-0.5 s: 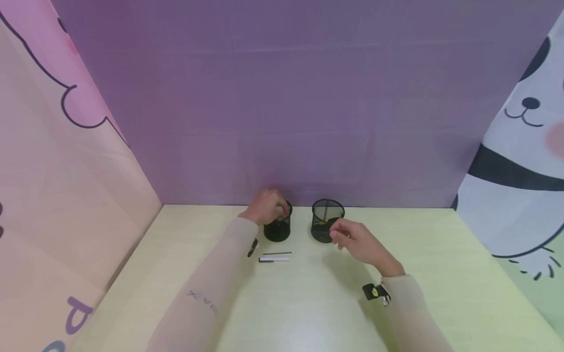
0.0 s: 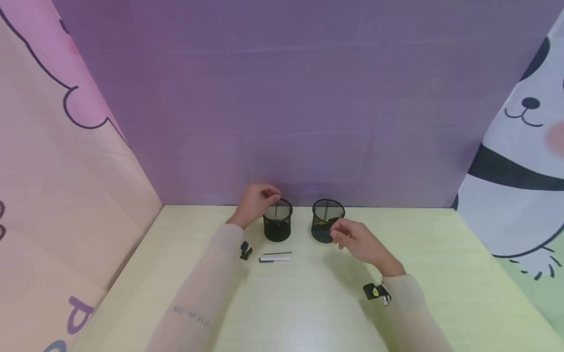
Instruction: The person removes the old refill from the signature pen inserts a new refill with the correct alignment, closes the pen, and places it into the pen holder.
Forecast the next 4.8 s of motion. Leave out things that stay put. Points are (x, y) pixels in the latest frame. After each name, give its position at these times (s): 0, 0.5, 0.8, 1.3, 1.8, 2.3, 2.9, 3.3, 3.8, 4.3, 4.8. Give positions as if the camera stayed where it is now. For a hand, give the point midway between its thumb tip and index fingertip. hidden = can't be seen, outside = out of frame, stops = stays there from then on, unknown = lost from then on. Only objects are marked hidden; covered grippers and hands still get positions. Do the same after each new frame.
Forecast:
thin black pen refill: (276, 212) (273, 211) (266, 206) (274, 220) (275, 223) (279, 223) (284, 227) (287, 228) (290, 228) (289, 229) (294, 231)
left hand: (281, 196) (264, 201) (256, 202) (260, 210) (263, 219) (267, 221) (272, 224) (275, 225) (277, 226) (277, 226) (283, 230)

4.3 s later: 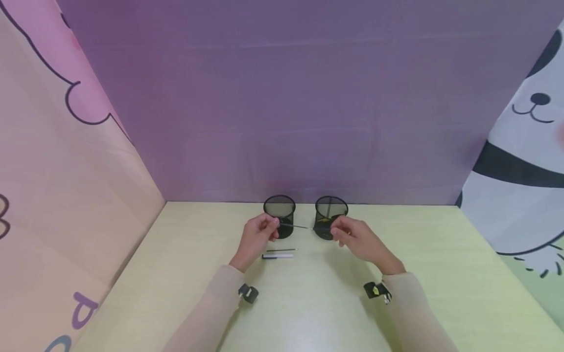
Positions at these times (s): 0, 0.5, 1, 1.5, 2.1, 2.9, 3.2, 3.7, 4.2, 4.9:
left hand: (280, 223) (286, 227) (292, 232) (293, 234) (294, 233) (294, 233) (294, 233) (287, 222) (273, 211) (296, 234)

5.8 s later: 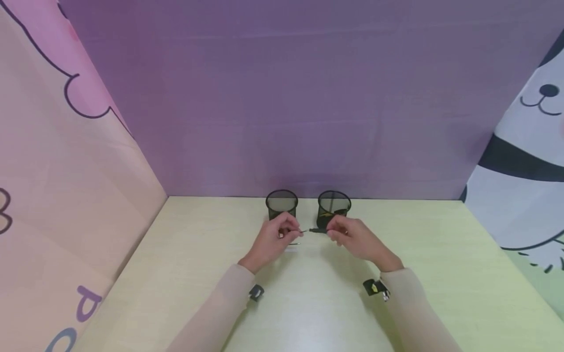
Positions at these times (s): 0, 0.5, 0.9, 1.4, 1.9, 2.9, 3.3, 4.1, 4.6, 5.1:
thin black pen refill: (296, 232) (296, 234) (299, 227) (300, 228) (301, 229) (303, 234) (305, 234) (308, 229) (309, 226) (311, 224)
white pen barrel with black clip: (286, 251) (286, 251) (286, 251) (286, 251) (286, 251) (286, 251) (286, 251) (284, 252) (284, 249) (288, 237)
left hand: (301, 231) (295, 229) (295, 225) (295, 225) (296, 225) (300, 228) (289, 235) (280, 250) (278, 247) (283, 237)
right hand: (328, 234) (325, 236) (328, 234) (328, 234) (328, 234) (328, 236) (332, 234) (337, 230) stops

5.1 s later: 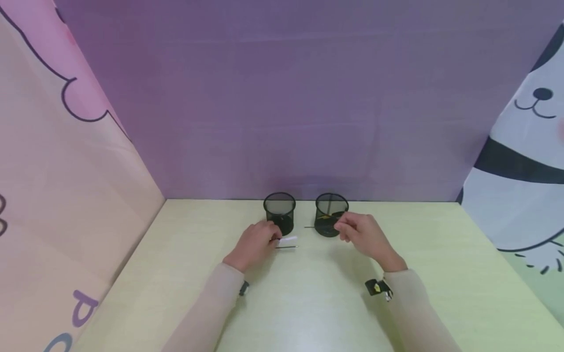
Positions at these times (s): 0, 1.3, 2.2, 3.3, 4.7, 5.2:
white pen barrel with black clip: (285, 240) (289, 231) (294, 232) stops
left hand: (281, 240) (286, 231) (291, 231) stops

